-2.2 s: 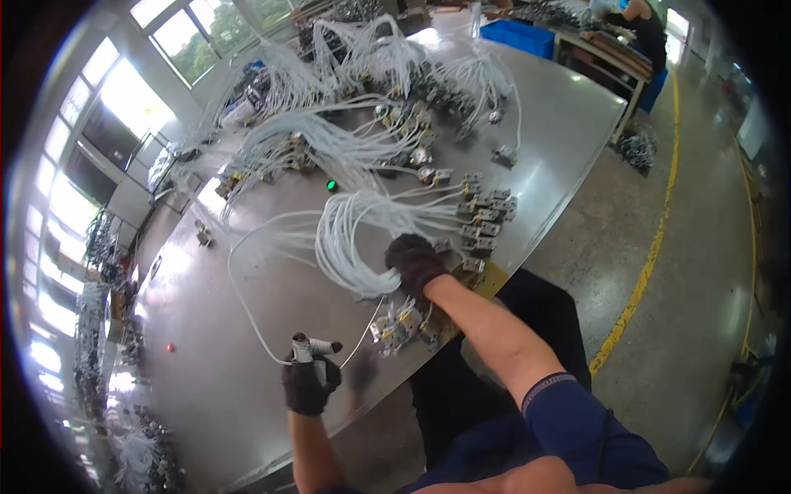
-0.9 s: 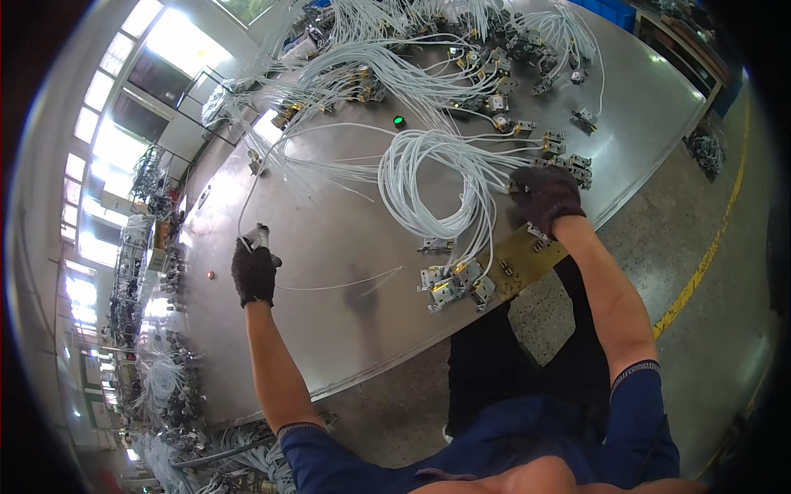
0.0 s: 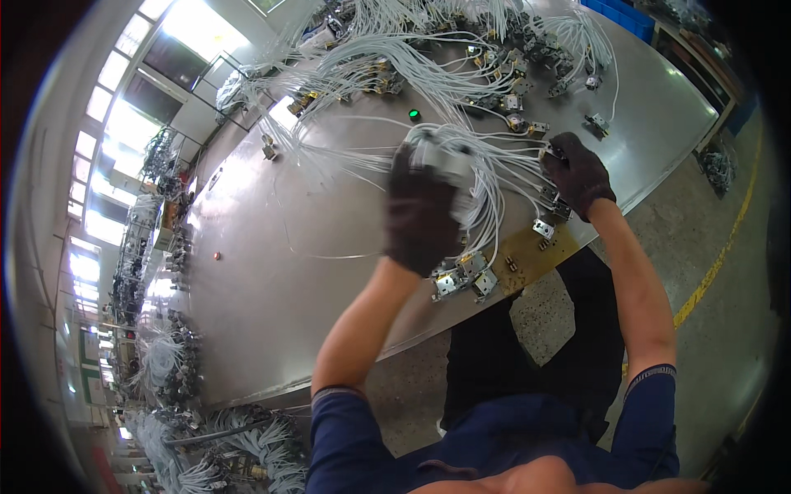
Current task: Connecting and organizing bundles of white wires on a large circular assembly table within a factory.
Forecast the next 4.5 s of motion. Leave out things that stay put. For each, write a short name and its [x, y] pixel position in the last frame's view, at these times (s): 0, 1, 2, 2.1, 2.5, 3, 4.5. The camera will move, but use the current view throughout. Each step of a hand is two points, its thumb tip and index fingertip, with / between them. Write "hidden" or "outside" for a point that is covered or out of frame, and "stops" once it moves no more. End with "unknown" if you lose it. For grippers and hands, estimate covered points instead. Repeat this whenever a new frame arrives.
white-sleeved thin wire: [324, 119] [627, 228] [598, 210] [595, 211] [579, 212] [645, 166] hidden
left hand: [459, 203]/[447, 164] [499, 222]/[483, 191] [501, 223]/[488, 185] [499, 224]/[487, 185] [500, 221]/[486, 184] [487, 229]/[482, 197] [507, 198]/[481, 181]
right hand: [548, 157]/[557, 146] [724, 321]/[722, 315] [601, 244]/[615, 227] [600, 231]/[615, 216] [600, 228]/[598, 226] [691, 195]/[693, 192] [462, 132]/[470, 132]

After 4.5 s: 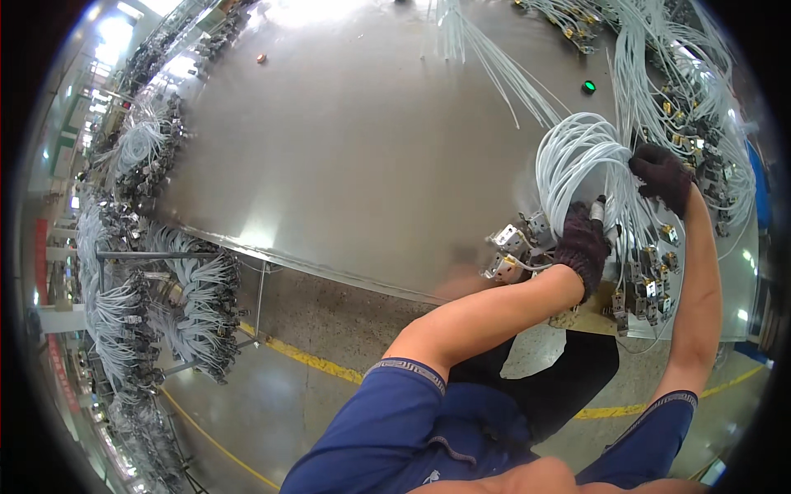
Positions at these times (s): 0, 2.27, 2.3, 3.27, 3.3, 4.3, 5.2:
white-sleeved thin wire: hidden [641, 407] [643, 410] [614, 330] [613, 329] [589, 324] [600, 290]
left hand: [603, 236]/[596, 200] [560, 232]/[580, 207] [560, 232]/[581, 206] [546, 234]/[577, 206] [546, 234]/[577, 205] [547, 232]/[570, 206] [542, 228]/[569, 200]
right hand: [633, 160]/[633, 162] [663, 430]/[665, 417] [662, 434]/[665, 421] [593, 302]/[592, 294] [591, 305]/[593, 297] [582, 350]/[591, 347] [587, 308]/[591, 297]

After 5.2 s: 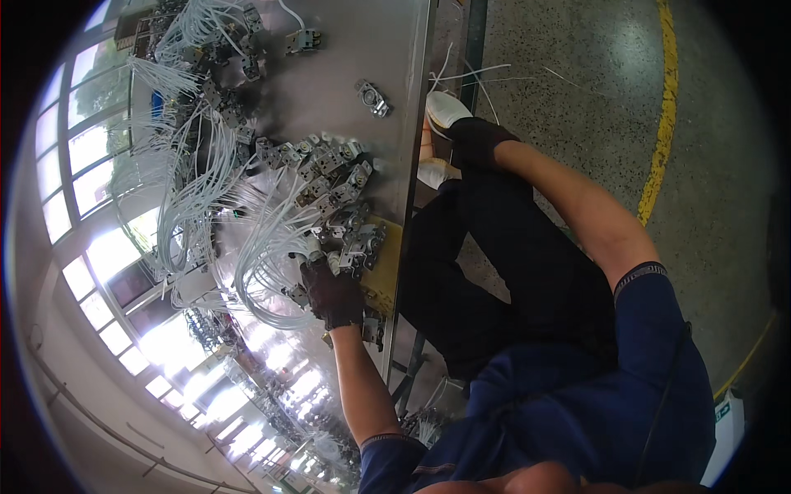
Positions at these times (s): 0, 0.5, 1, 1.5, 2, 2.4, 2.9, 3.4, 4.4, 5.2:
white-sleeved thin wire: [439, 133] [440, 138] [441, 144] [443, 151] [461, 183] [501, 220] [496, 234] [487, 247] [492, 222] [504, 217]
left hand: [344, 267]/[314, 248] [342, 274]/[316, 252] [345, 267]/[315, 248] [316, 275]/[308, 257] [454, 208]/[449, 192] [467, 154]/[464, 152] [408, 157]/[420, 156] [427, 175]/[430, 177] [427, 196]/[420, 198] [428, 212]/[422, 213]
right hand: [461, 155]/[453, 139] [443, 173]/[416, 166] [429, 172]/[411, 160] [470, 168]/[452, 148] [518, 197]/[494, 182] [541, 233]/[543, 202] [555, 238]/[561, 197] [557, 237]/[551, 223] [557, 214]/[549, 198] [615, 168]/[617, 159]

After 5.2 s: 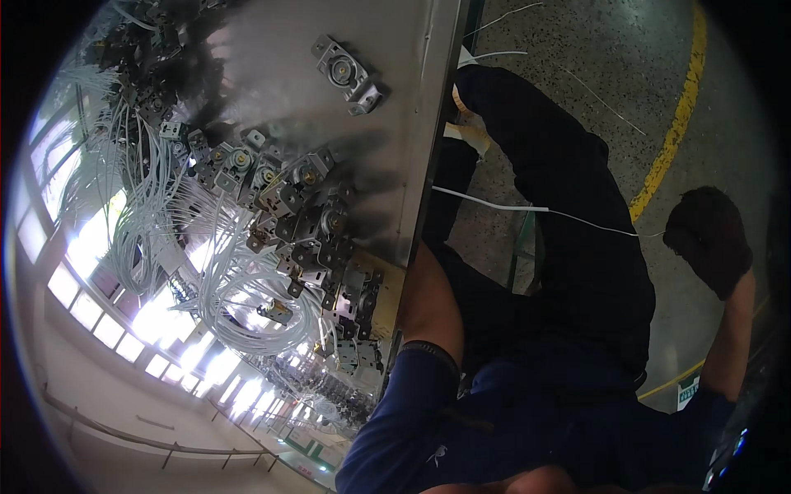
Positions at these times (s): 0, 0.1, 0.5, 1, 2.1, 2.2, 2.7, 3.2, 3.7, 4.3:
small metal thermostat bracket: [347, 74] [347, 74] [347, 74] [347, 74] [347, 74] [347, 74] [412, 153] [467, 230] [477, 283] [440, 319]
left hand: [417, 180]/[410, 180] [419, 180]/[411, 180] [422, 178]/[414, 176] [473, 176]/[465, 162] [373, 339]/[349, 324] [367, 328]/[339, 310] [369, 340]/[335, 324] [371, 321]/[353, 297] [377, 326]/[356, 302] [368, 310]/[362, 287]
right hand: [674, 199]/[677, 185] [671, 198]/[674, 185] [483, 55]/[482, 40] [624, 175]/[627, 177] [635, 147]/[629, 122] [604, 124]/[593, 91] [350, 33]/[336, 12] [497, 249]/[462, 182] [489, 304]/[473, 261] [452, 329]/[450, 311]

